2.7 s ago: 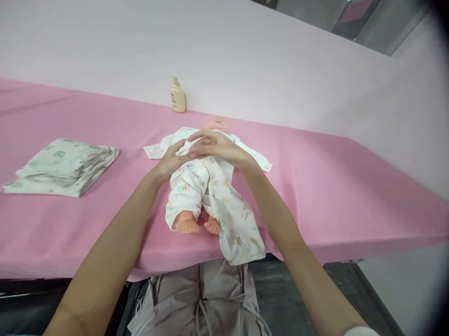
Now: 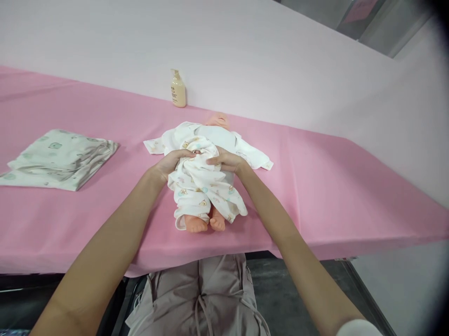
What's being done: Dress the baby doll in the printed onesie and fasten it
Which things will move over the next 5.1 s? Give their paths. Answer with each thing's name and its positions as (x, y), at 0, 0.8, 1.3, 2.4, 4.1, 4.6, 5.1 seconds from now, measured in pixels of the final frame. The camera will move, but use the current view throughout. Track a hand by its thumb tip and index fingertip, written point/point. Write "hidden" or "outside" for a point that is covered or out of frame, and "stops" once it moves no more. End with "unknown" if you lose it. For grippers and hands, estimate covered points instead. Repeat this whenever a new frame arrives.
left hand: (200, 156)/(207, 156) (206, 157)/(206, 153) (208, 171)/(210, 160) (213, 166)/(213, 163) unknown

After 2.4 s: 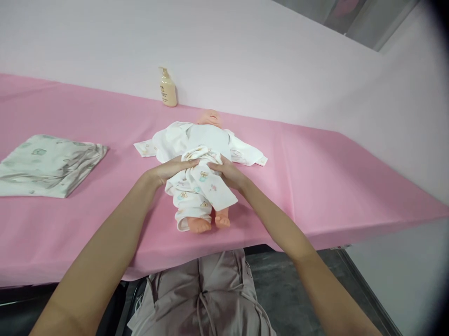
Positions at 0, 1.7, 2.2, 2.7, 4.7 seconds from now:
right hand: (204, 165)/(204, 154) (201, 165)/(203, 158) (206, 178)/(204, 162) unknown

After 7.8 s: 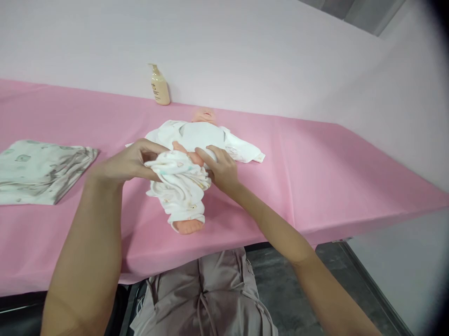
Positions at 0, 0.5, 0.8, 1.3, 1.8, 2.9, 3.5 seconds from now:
printed white baby pants: (180, 185) (183, 184) (184, 183) (191, 179) (205, 191) (210, 178) (212, 189)
right hand: (200, 163)/(194, 152) (209, 166)/(194, 159) (203, 173)/(196, 173) (203, 168)/(203, 156) (202, 171)/(204, 165) (224, 147)/(227, 150) (222, 148)/(225, 153)

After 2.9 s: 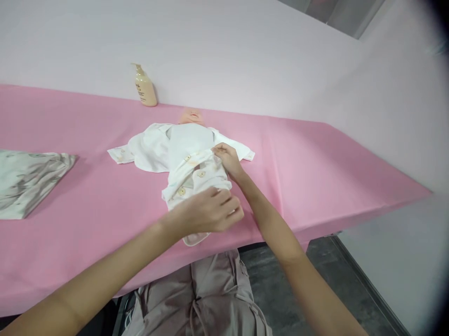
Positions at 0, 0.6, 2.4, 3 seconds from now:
printed white baby pants: (196, 182) (200, 193) (197, 188) (182, 189)
left hand: (227, 203)/(227, 212) (209, 156)/(208, 160) (173, 153)/(182, 154) (160, 147)/(168, 153)

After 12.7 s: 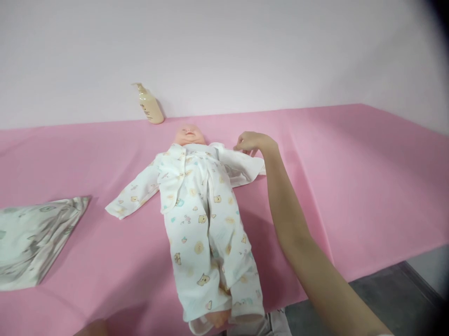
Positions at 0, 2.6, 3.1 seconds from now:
right hand: (236, 152)/(239, 153) (219, 147)/(218, 145) (227, 150)/(232, 155)

